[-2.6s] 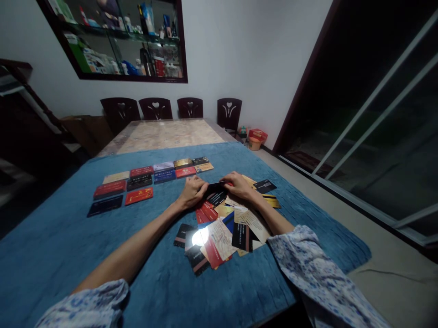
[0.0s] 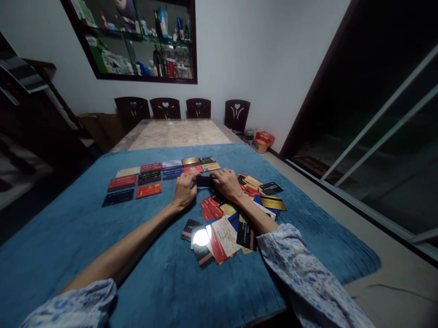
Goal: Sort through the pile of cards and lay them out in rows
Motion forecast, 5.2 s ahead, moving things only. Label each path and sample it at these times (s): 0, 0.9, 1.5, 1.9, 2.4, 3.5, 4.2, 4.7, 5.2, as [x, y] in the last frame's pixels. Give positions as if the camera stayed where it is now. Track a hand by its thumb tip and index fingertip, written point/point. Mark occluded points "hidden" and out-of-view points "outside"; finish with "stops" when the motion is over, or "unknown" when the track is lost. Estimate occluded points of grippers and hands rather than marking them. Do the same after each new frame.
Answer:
blue card with white lettering: [205, 181] [202, 182] [200, 183] [197, 182] [181, 176] [173, 174] stops
left hand: [194, 183]/[201, 176] [193, 189]/[196, 176] [194, 190]/[194, 178] [191, 190]/[192, 179] [174, 184]/[177, 173] [166, 179]/[168, 175] [167, 179]/[171, 173] [167, 177]/[170, 176] [183, 178]/[187, 180]
right hand: [214, 180]/[209, 176] [210, 188]/[205, 176] [209, 189]/[206, 175] [206, 188]/[203, 175] [191, 182]/[187, 171] [180, 179]/[179, 171] [181, 178]/[179, 171] [184, 178]/[182, 172] [200, 179]/[198, 175]

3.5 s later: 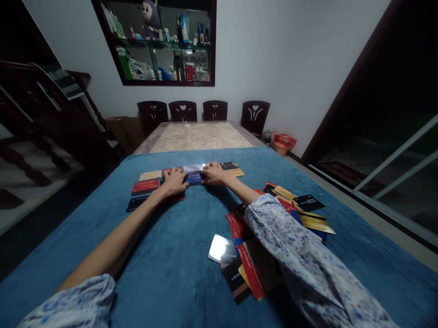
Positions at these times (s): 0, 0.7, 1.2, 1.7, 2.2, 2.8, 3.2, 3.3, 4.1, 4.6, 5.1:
left hand: [187, 183]/[189, 178] [188, 183]/[192, 177] [189, 181]/[191, 180] [206, 184]/[210, 186] [233, 189]/[237, 192] [263, 193]/[266, 196] [287, 199]/[288, 200] [289, 200]/[291, 201] [297, 200]/[292, 199] stops
right hand: [201, 184]/[199, 175] [202, 183]/[199, 175] [206, 183]/[203, 176] [223, 185]/[220, 180] [251, 187]/[248, 186] [288, 191]/[283, 190] [315, 201]/[298, 190] [316, 202]/[298, 191] [308, 203]/[296, 192] [305, 198]/[294, 192] [305, 203]/[295, 193]

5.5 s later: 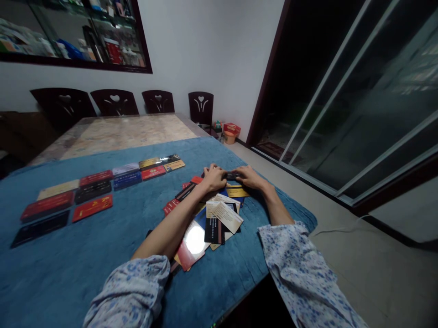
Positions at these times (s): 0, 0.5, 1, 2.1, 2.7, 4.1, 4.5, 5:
black card with white lettering: [231, 175] [230, 174] [228, 170] [226, 170] [223, 173] [204, 181] [193, 185] [174, 192]
left hand: [224, 180]/[227, 178] [222, 173]/[226, 175] [216, 174]/[223, 165] [219, 177]/[220, 168] [213, 178]/[217, 172] [195, 188]/[198, 180] [185, 193]/[187, 184] [166, 201]/[169, 190]
right hand: [236, 178]/[229, 174] [233, 172]/[228, 174] [235, 173]/[230, 165] [230, 176]/[228, 164] [227, 178]/[224, 168] [210, 187]/[208, 176] [201, 191]/[199, 179] [184, 197]/[182, 185]

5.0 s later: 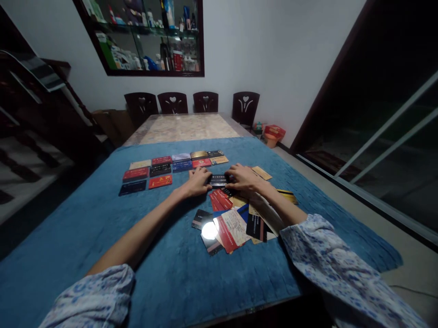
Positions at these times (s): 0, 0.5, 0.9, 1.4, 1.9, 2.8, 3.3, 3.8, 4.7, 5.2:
black card with white lettering: [219, 180] [203, 183] [194, 183] [178, 179] [166, 172] [160, 170] stops
left hand: [210, 187]/[213, 179] [194, 190]/[198, 182] [185, 190]/[189, 181] [170, 186]/[174, 176] [158, 179]/[161, 170] [153, 177]/[157, 171] [153, 177]/[158, 169] [153, 177]/[158, 170] [179, 169]/[184, 172] [210, 173]/[214, 177]
right hand: [225, 187]/[224, 177] [210, 190]/[209, 178] [200, 190]/[200, 179] [186, 186]/[185, 175] [174, 177]/[173, 168] [168, 174]/[168, 169] [169, 174]/[168, 169] [168, 174]/[167, 169] [193, 167]/[192, 169] [229, 172]/[226, 175]

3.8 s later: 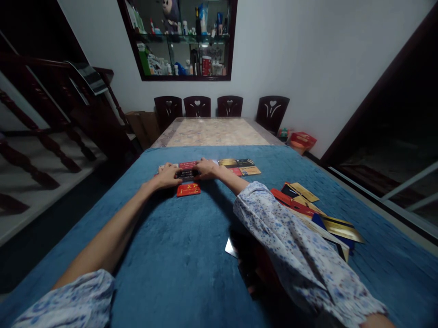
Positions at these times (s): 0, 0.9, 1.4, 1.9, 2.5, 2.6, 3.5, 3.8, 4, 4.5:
black and gold card with cream back: [319, 249] [319, 249] [319, 249] [319, 249] [323, 252] [321, 249] [282, 203] [280, 202] [280, 202] [279, 195]
left hand: [180, 181]/[184, 174] [210, 176]/[213, 179] [245, 185]/[248, 190] [280, 202]/[281, 205] [319, 250]/[328, 253] [314, 245]/[322, 246] [282, 210]/[276, 206] [279, 210]/[275, 205] [279, 209]/[274, 207] [274, 195]/[270, 201]
right hand: [195, 179]/[194, 174] [223, 175]/[221, 177] [266, 186]/[261, 188] [299, 199]/[295, 201] [310, 203]/[305, 201] [309, 203]/[303, 200] [288, 208]/[284, 200] [288, 208]/[283, 201] [287, 210]/[281, 198] [291, 200]/[282, 196]

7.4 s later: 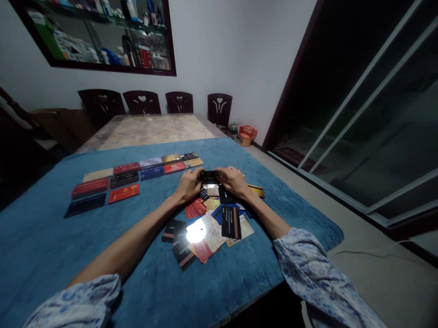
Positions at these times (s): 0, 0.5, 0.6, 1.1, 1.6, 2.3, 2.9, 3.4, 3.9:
black and gold card with cream back: [210, 177] [210, 175] [210, 175] [207, 176] [203, 172] [194, 161] [191, 154] stops
left hand: [199, 182]/[204, 172] [200, 182]/[204, 171] [200, 182]/[204, 170] [200, 183]/[203, 170] [196, 181]/[199, 171] [188, 169]/[189, 161] [185, 160]/[186, 156] [184, 162]/[184, 161] [184, 163]/[185, 163]
right hand: [221, 179]/[214, 171] [219, 181]/[214, 169] [218, 182]/[214, 168] [217, 181]/[213, 168] [212, 178]/[208, 168] [205, 164]/[197, 158] [200, 156]/[194, 152] [200, 157]/[193, 154] [200, 158]/[193, 156]

